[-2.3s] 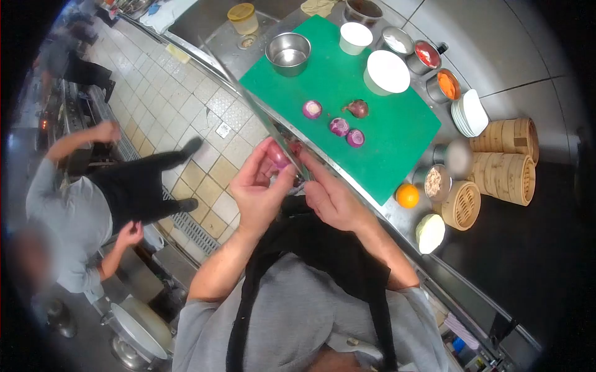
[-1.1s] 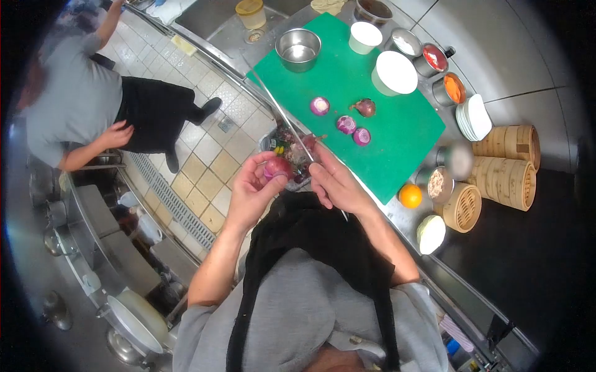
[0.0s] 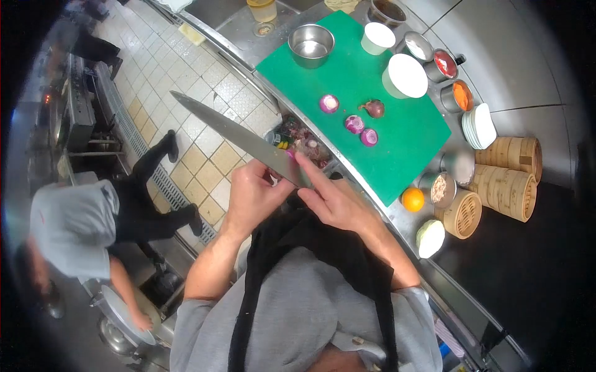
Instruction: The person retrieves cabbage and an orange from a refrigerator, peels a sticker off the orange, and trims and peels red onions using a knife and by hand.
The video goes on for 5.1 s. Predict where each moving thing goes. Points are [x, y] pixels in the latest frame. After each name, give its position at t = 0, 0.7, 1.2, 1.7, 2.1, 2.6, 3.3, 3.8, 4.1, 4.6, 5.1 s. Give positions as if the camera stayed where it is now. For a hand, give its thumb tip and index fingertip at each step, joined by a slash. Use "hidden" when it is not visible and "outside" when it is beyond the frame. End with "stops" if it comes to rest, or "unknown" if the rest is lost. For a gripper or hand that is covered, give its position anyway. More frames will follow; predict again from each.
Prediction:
large chef's knife: [253, 143] [293, 137] [257, 140] [290, 113] [302, 110] [300, 118] [254, 135] [262, 129] [298, 103] [312, 104] [301, 109]
partly peeled red onion: [287, 158] [285, 154] [291, 157] [293, 161] [278, 147] [263, 135] [289, 144] [298, 145] [297, 151] [288, 154] [269, 136]
left hand: [291, 173]/[289, 156] [292, 167]/[282, 145] [295, 175]/[289, 156] [292, 174]/[288, 152] [282, 164]/[269, 137] [269, 144]/[258, 120] [292, 158]/[286, 135] [300, 163]/[296, 141] [300, 163]/[293, 140] [291, 170]/[280, 140] [256, 139]/[262, 113]
right hand: [304, 195]/[304, 153] [323, 182]/[318, 153] [311, 197]/[315, 154] [328, 183]/[315, 157] [335, 170]/[322, 154] [329, 173]/[320, 154] [308, 189]/[316, 143] [309, 186]/[316, 143] [326, 172]/[319, 145] [344, 163]/[322, 146] [336, 167]/[322, 153]

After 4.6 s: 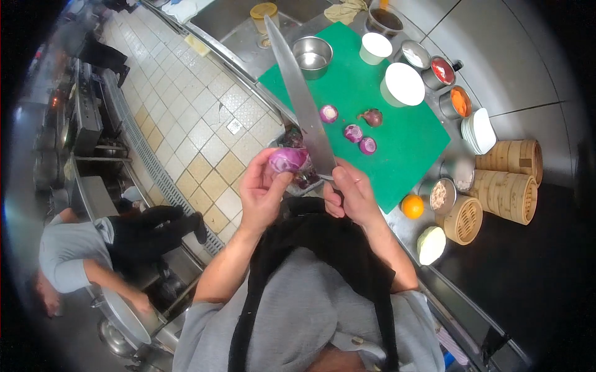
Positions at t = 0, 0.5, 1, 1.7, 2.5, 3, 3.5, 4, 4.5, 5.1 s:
large chef's knife: [307, 113] [298, 118] [275, 128] [263, 141] [288, 121] [284, 136] [276, 139] [336, 115] [276, 142] [297, 142]
partly peeled red onion: [286, 161] [268, 144] [276, 148] [282, 154] [290, 162] [279, 155] [284, 163] [290, 173] [293, 157] [297, 169]
left hand: [288, 176]/[278, 148] [254, 146]/[262, 122] [267, 147]/[272, 132] [288, 162]/[291, 145] [288, 169]/[287, 141] [282, 158]/[277, 143] [293, 165]/[295, 151] [281, 178]/[290, 153] [296, 169]/[295, 149] [301, 179]/[295, 156]
right hand: [338, 168]/[318, 153] [331, 173]/[319, 160] [318, 189]/[322, 151] [308, 192]/[314, 149] [326, 188]/[314, 165] [320, 193]/[321, 159] [317, 194]/[323, 157] [351, 180]/[340, 159] [322, 197]/[326, 159] [320, 186]/[327, 152]

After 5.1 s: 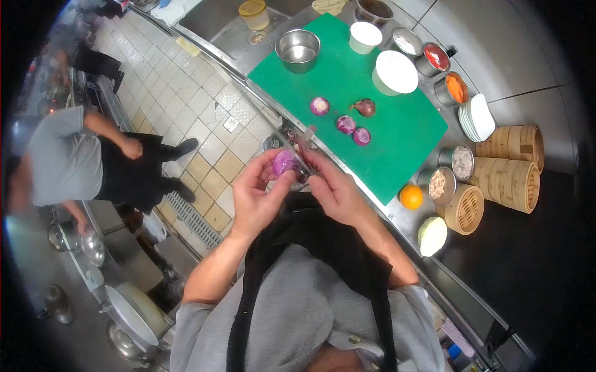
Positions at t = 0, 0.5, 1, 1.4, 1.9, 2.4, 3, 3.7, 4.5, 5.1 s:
large chef's knife: [282, 137] [288, 118] [277, 137] [273, 135] [294, 125] [302, 119] [315, 114] [435, 162] [308, 133] [247, 127]
partly peeled red onion: [285, 164] [268, 166] [245, 169] [261, 184] [295, 176] [291, 191] [284, 166] [381, 135] stops
red onion with brown skin: [366, 108] [366, 108] [366, 108] [366, 108] [366, 108] [366, 108] [366, 108] [349, 114] [320, 124] [269, 133]
left hand: [289, 174]/[282, 151] [256, 174]/[268, 143] [239, 168]/[247, 153] [267, 192]/[259, 160] [296, 188]/[286, 139] [288, 197]/[296, 165] [289, 171]/[284, 154] [383, 121]/[387, 99] [321, 146]/[319, 112] [268, 148]/[265, 119]
right hand: [308, 180]/[313, 145] [321, 163]/[311, 149] [306, 176]/[301, 151] [298, 179]/[296, 151] [324, 168]/[309, 154] [327, 156]/[312, 147] [329, 161]/[321, 141] [420, 202]/[421, 183] [341, 191]/[351, 151] [285, 180]/[295, 138]

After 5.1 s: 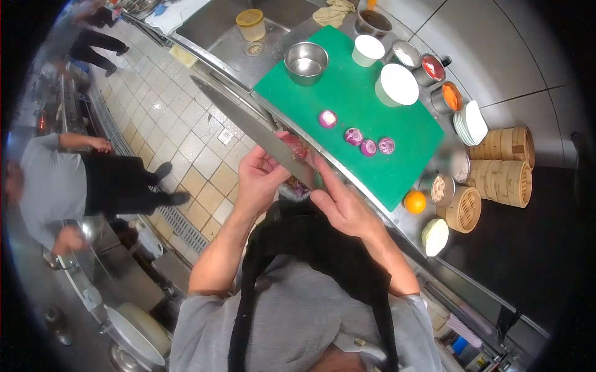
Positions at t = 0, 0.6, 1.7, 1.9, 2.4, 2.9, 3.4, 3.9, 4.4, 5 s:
large chef's knife: [272, 142] [289, 142] [280, 143] [280, 142] [303, 131] [281, 140] [308, 137] [279, 153] [286, 151] [284, 150]
red onion with brown skin: [292, 148] [289, 160] [286, 166] [286, 168] [292, 168] [274, 164] [277, 155] [282, 156] [282, 160] [286, 170]
left hand: [294, 163]/[288, 134] [297, 168]/[294, 144] [295, 178]/[278, 150] [294, 177]/[280, 150] [287, 183]/[287, 151] [282, 163]/[280, 150] [263, 150]/[278, 146] [289, 162]/[280, 145] [286, 170]/[282, 150] [290, 180]/[282, 159]
right hand: [313, 195]/[320, 153] [324, 196]/[320, 171] [310, 195]/[306, 169] [310, 190]/[303, 163] [323, 177]/[303, 166] [305, 184]/[294, 173] [320, 168]/[307, 165] [304, 193]/[305, 174] [304, 186]/[299, 170] [301, 191]/[297, 173]

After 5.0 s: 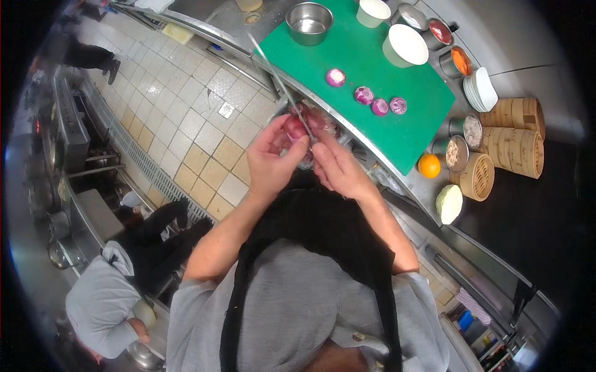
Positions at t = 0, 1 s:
large chef's knife: [292, 104] [310, 94]
right hand: [315, 147]/[308, 130] [330, 130]/[315, 143]

